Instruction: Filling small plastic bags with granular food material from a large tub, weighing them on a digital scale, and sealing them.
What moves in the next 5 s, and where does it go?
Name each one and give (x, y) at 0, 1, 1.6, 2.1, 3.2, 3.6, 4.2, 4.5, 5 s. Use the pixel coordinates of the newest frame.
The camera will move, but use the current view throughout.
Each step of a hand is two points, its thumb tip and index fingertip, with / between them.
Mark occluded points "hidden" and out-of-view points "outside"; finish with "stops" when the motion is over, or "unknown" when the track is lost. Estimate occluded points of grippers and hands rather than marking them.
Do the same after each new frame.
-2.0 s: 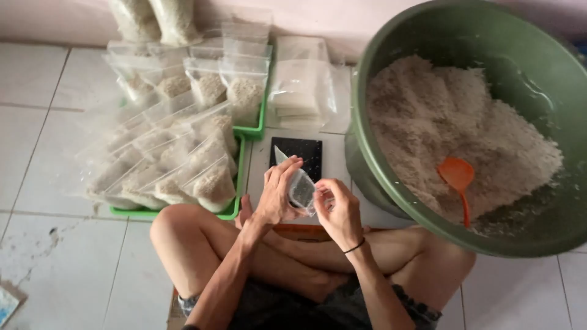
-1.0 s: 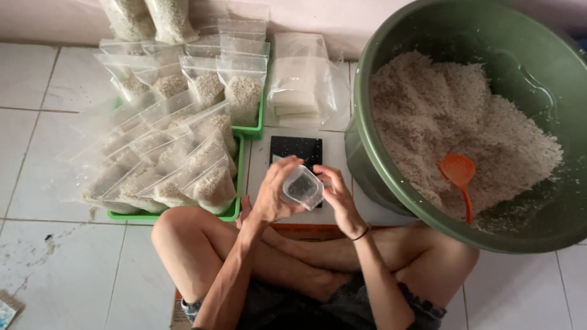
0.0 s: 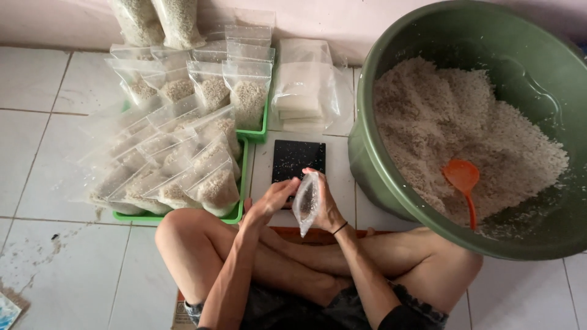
clear plastic zip bag: (307, 203) (313, 206) (306, 198) (302, 198) (309, 195) (319, 179) (445, 122) (448, 128) (448, 133)
orange plastic scoop: (463, 182) (463, 182) (463, 182) (463, 182) (463, 182) (463, 182) (463, 182) (463, 182) (488, 150)
left hand: (296, 176)/(302, 184) (289, 180)/(294, 184) (292, 173)/(296, 178) (290, 173)/(295, 177) (312, 226)/(309, 168) (327, 225)/(317, 141) (463, 170)/(474, 87) (457, 174)/(447, 99) (451, 166)/(451, 85)
right hand: (290, 210)/(308, 170) (288, 215)/(301, 171) (290, 213)/(303, 163) (288, 222)/(298, 162) (336, 211)/(325, 181) (339, 163)/(320, 144) (432, 163)/(455, 104) (464, 170)/(478, 185) (503, 148)/(512, 161)

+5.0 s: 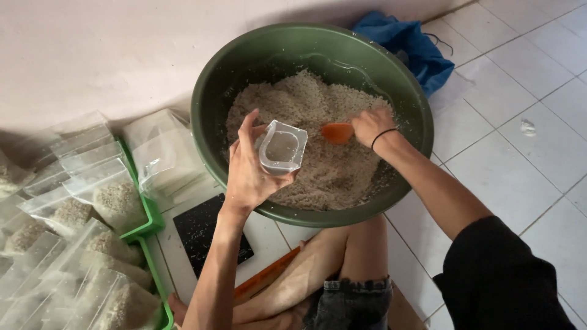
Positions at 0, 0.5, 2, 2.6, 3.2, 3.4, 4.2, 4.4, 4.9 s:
clear plastic zip bag: (282, 148) (284, 145) (283, 137) (285, 136) (284, 135) stops
orange plastic scoop: (342, 133) (339, 164) (297, 114) (294, 117) (291, 120) (292, 120) (334, 108) (328, 123) (335, 163)
left hand: (302, 170)/(257, 113) (306, 169)/(269, 115) (310, 157)/(261, 117) stops
right hand: (356, 124)/(368, 129) (349, 149)/(372, 157) (337, 116)/(344, 115) (332, 116)/(340, 118) (328, 119)/(336, 123) (327, 119)/(337, 125) (352, 108)/(363, 114) (351, 125)/(357, 129) (348, 151)/(367, 161)

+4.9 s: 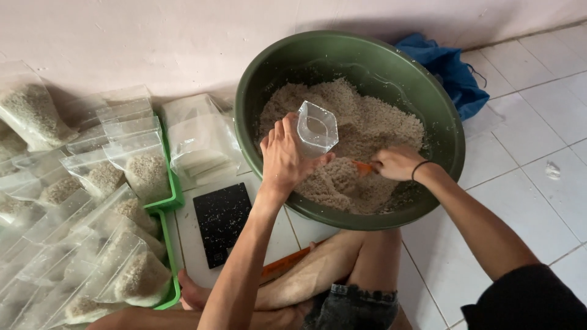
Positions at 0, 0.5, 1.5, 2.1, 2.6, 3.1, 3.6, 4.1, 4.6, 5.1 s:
orange plastic scoop: (360, 167) (369, 120) (346, 114) (345, 115) (345, 115) (342, 115) (342, 117) (372, 104) (350, 148) (363, 167)
right hand: (372, 159)/(389, 172) (402, 126)/(398, 141) (377, 125)/(379, 127) (376, 127)/(376, 124) (376, 127)/(376, 124) (366, 125)/(371, 123) (372, 129)/(373, 126) (391, 113)/(395, 117) (364, 145)/(372, 150) (377, 164)/(390, 176)

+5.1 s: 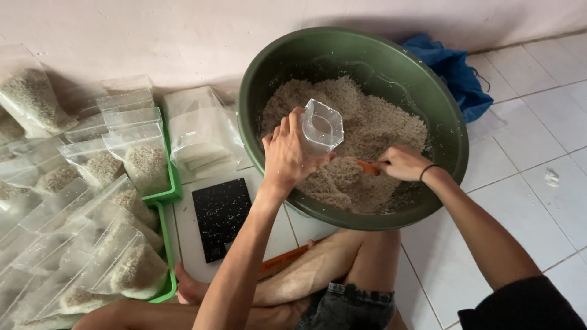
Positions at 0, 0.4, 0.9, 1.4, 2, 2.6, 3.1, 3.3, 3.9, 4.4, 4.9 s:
orange plastic scoop: (365, 166) (368, 131) (357, 107) (354, 110) (353, 111) (353, 109) (349, 110) (349, 110) (349, 110) (347, 111) (383, 117)
right hand: (380, 163)/(391, 175) (393, 136)/(390, 146) (388, 119)/(383, 127) (382, 124)/(379, 122) (382, 125)/(380, 120) (382, 125)/(380, 119) (378, 123)/(379, 119) (378, 123)/(379, 122) (377, 126)/(379, 121) (374, 129)/(375, 123) (398, 120)/(405, 122)

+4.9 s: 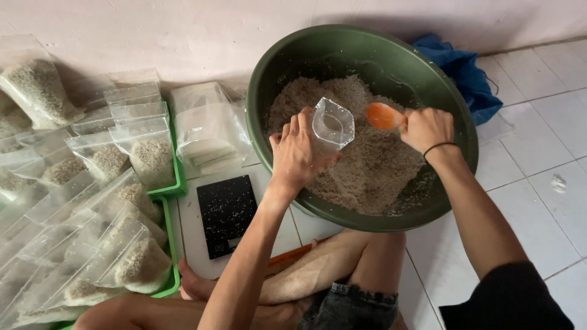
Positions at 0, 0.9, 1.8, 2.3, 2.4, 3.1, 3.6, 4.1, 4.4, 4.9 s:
orange plastic scoop: (388, 117) (372, 162) (363, 109) (361, 111) (361, 111) (361, 111) (360, 113) (358, 114) (367, 140) (370, 160)
left hand: (341, 158)/(310, 111) (341, 158)/(312, 113) (340, 159)/(313, 112) (337, 160)/(312, 113) (337, 160)/(312, 112) (338, 159)/(313, 113) (338, 159)/(313, 113) (337, 160)/(311, 114) (340, 161)/(312, 113) (317, 125)/(320, 123)
right hand: (403, 120)/(410, 123) (398, 161)/(395, 172) (388, 125)/(385, 123) (387, 126)/(385, 123) (387, 126)/(386, 123) (387, 129)/(384, 121) (384, 126)/(386, 124) (386, 130)/(388, 125) (384, 153)/(381, 149) (338, 155)/(340, 155)

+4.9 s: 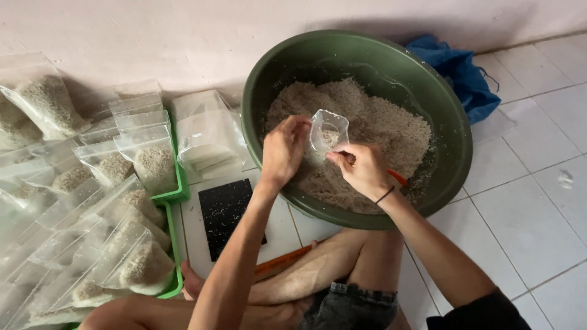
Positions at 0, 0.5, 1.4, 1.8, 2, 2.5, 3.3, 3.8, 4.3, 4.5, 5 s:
clear plastic zip bag: (326, 136) (319, 135) (327, 127) (315, 124) (314, 122) (319, 127) (322, 132) (322, 128) (325, 131) stops
orange plastic scoop: (394, 175) (394, 175) (394, 175) (394, 175) (394, 175) (365, 140) (360, 161) (364, 134) (349, 105) (342, 108) (340, 107)
left hand: (309, 127)/(311, 125) (293, 132)/(296, 131) (301, 149)/(309, 106) (327, 148)/(300, 110) (323, 148)/(301, 106) (329, 155)/(307, 113) (327, 157)/(305, 118) (328, 153)/(307, 111) stops
right hand: (331, 156)/(332, 156) (341, 133)/(343, 136) (341, 145)/(340, 147) (359, 137)/(362, 136) (381, 168)/(394, 172) (381, 144)/(386, 144) (379, 160)/(390, 170) (398, 139)/(393, 143) (390, 118)/(384, 120) (387, 120)/(379, 120) (384, 121)/(378, 115)

